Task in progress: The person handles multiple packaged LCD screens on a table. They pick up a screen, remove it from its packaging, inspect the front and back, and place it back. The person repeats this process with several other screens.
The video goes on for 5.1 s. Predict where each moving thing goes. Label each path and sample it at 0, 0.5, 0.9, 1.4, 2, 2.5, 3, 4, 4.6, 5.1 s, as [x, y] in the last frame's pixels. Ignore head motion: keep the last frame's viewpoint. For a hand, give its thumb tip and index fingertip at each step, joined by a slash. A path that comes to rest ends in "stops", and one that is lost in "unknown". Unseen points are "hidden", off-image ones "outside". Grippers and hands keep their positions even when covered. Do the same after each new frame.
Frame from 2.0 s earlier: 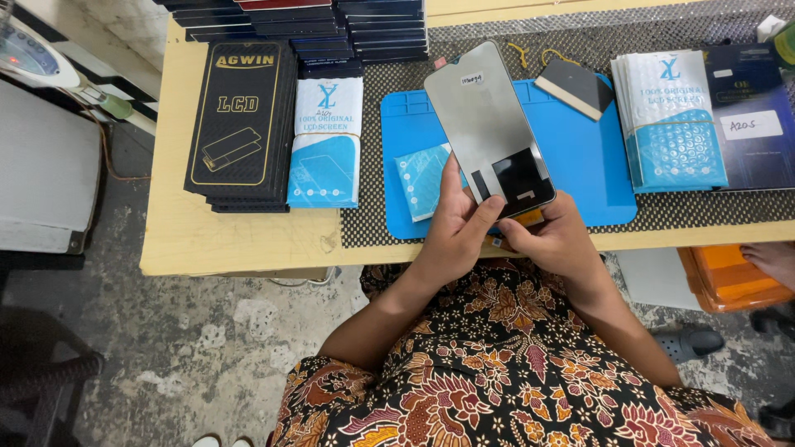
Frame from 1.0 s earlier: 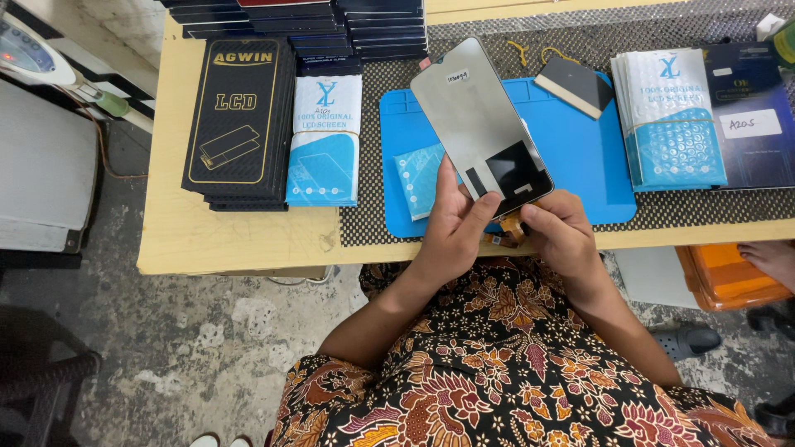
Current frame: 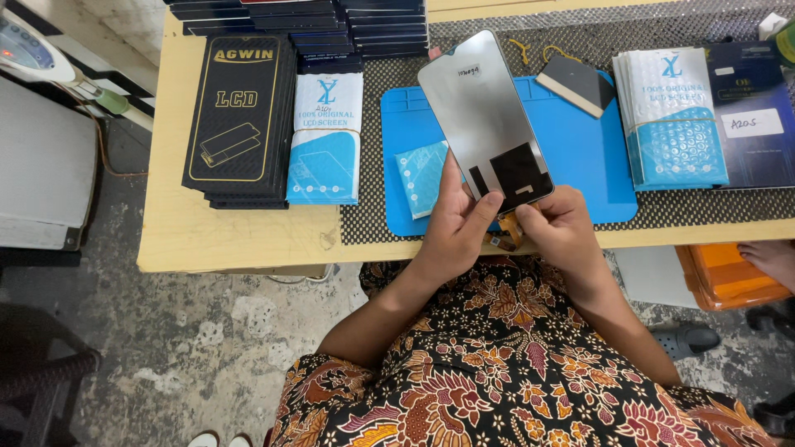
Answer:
phone LCD screen with orange flex cable: [486, 123] [487, 122] [492, 120] [510, 68] [487, 65] [468, 64] [456, 58] [496, 81] stops
left hand: [498, 199]/[465, 136] [494, 199]/[469, 138] [496, 184]/[475, 121] [494, 144]/[445, 64] [482, 143]/[439, 70] [467, 140]/[417, 75] [459, 136]/[406, 71] [495, 161]/[451, 92] stops
right hand: [522, 209]/[538, 236] [494, 219]/[514, 240] [528, 207]/[529, 233] [500, 192]/[495, 186] [494, 212]/[504, 217] [492, 239]/[494, 240] [509, 272]/[504, 242] [519, 243]/[516, 230] [522, 238]/[514, 231] [530, 223]/[519, 229]

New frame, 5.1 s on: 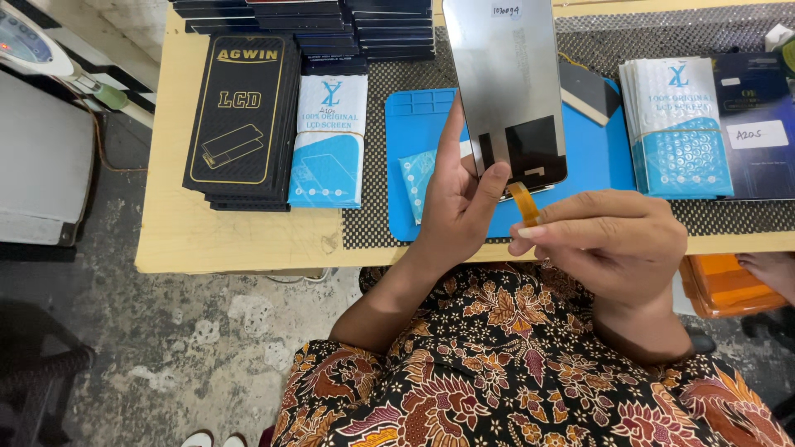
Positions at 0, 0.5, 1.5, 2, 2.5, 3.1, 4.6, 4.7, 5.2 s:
phone LCD screen with orange flex cable: [508, 87] [521, 87] [523, 124] [540, 101] [542, 88] [543, 121] [520, 149] [516, 150] [500, 160]
left hand: [502, 166]/[460, 95] [498, 165]/[476, 104] [541, 234]/[498, 136] [527, 192]/[494, 107] [509, 167]/[520, 138] [516, 158]/[490, 205] [495, 154]/[499, 125] [493, 155]/[494, 127] [485, 153]/[485, 118]
right hand: [536, 228]/[526, 233] [554, 235]/[543, 225] [537, 106]/[532, 103] [547, 84]/[534, 76] [519, 210]/[540, 129] [523, 202]/[526, 210] [530, 246]/[548, 195] [524, 248]/[541, 195] [505, 269]/[499, 240]

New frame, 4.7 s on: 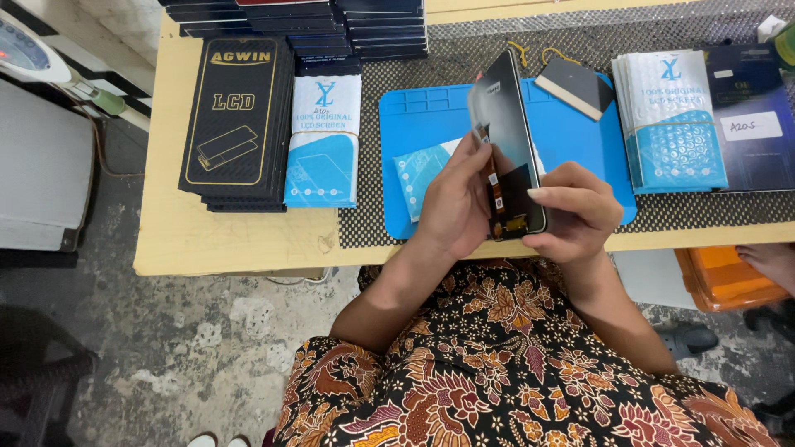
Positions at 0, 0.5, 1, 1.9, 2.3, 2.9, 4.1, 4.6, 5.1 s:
phone LCD screen with orange flex cable: [507, 147] [491, 157] [515, 186] [553, 201] [566, 170] [540, 136] [559, 137] [573, 148] [553, 165]
left hand: [485, 153]/[486, 124] [477, 151]/[477, 116] [490, 185]/[505, 145] [512, 213]/[520, 181] [515, 198]/[534, 173] [515, 194]/[492, 118] [569, 243]/[582, 209] [570, 261]/[586, 235] [545, 244]/[534, 205]
right hand: [517, 244]/[532, 191] [496, 265]/[490, 237] [522, 250]/[511, 243] [625, 191]/[586, 183] [602, 153]/[579, 154] [535, 169]/[546, 156] [560, 153]/[525, 124] [561, 176]/[532, 129] [544, 202]/[518, 155]

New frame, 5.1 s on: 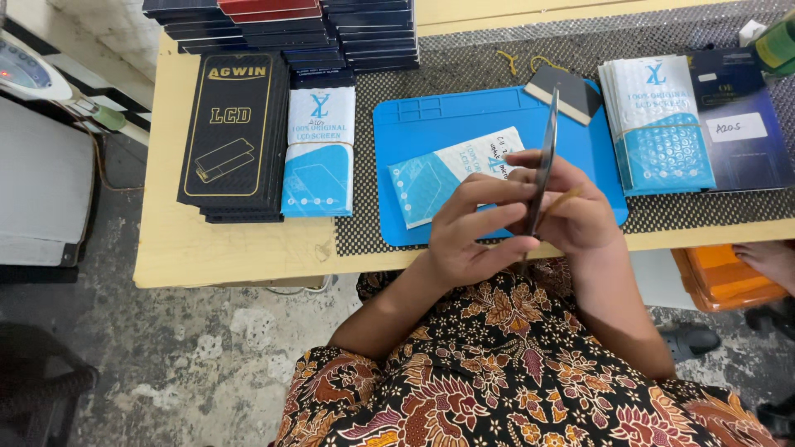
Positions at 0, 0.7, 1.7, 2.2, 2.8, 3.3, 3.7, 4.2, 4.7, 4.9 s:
phone LCD screen with orange flex cable: [544, 168] [547, 216] [507, 169] [596, 120] [584, 96] [575, 114] [539, 152] [488, 165] [483, 172] [483, 172]
white and blue LCD packaging sleeve: [462, 178] [462, 178] [462, 178] [462, 178] [462, 178] [462, 178] [459, 179] [480, 175] stops
left hand: [539, 245]/[526, 207] [541, 271]/[529, 245] [458, 172]/[464, 157] [543, 216]/[543, 178] [530, 189]/[539, 161] [533, 233]/[522, 159] [456, 243]/[438, 198] [473, 239]/[462, 196] [475, 232]/[477, 204] [481, 233]/[482, 207]
right hand: [538, 205]/[511, 159] [536, 189]/[515, 157] [521, 196]/[528, 178] [588, 154]/[604, 129] [582, 189]/[578, 125] [570, 155]/[572, 143] [559, 166]/[553, 134] [513, 171]/[517, 138] [544, 127]/[552, 97] [557, 110]/[566, 64]

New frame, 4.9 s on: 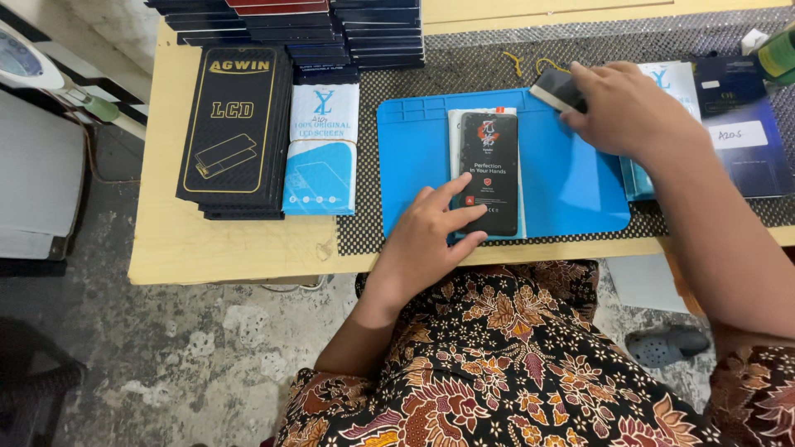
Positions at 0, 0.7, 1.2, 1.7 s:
black squeegee card with white felt edge: [565, 92] [564, 99] [478, 234] [473, 231]
left hand: [484, 235]/[486, 208] [489, 104]/[493, 116] [489, 103]/[495, 112] [494, 105]/[504, 114]
right hand: [561, 114]/[571, 67] [565, 118]/[563, 50] [510, 238]/[501, 231] [495, 250]/[484, 239]

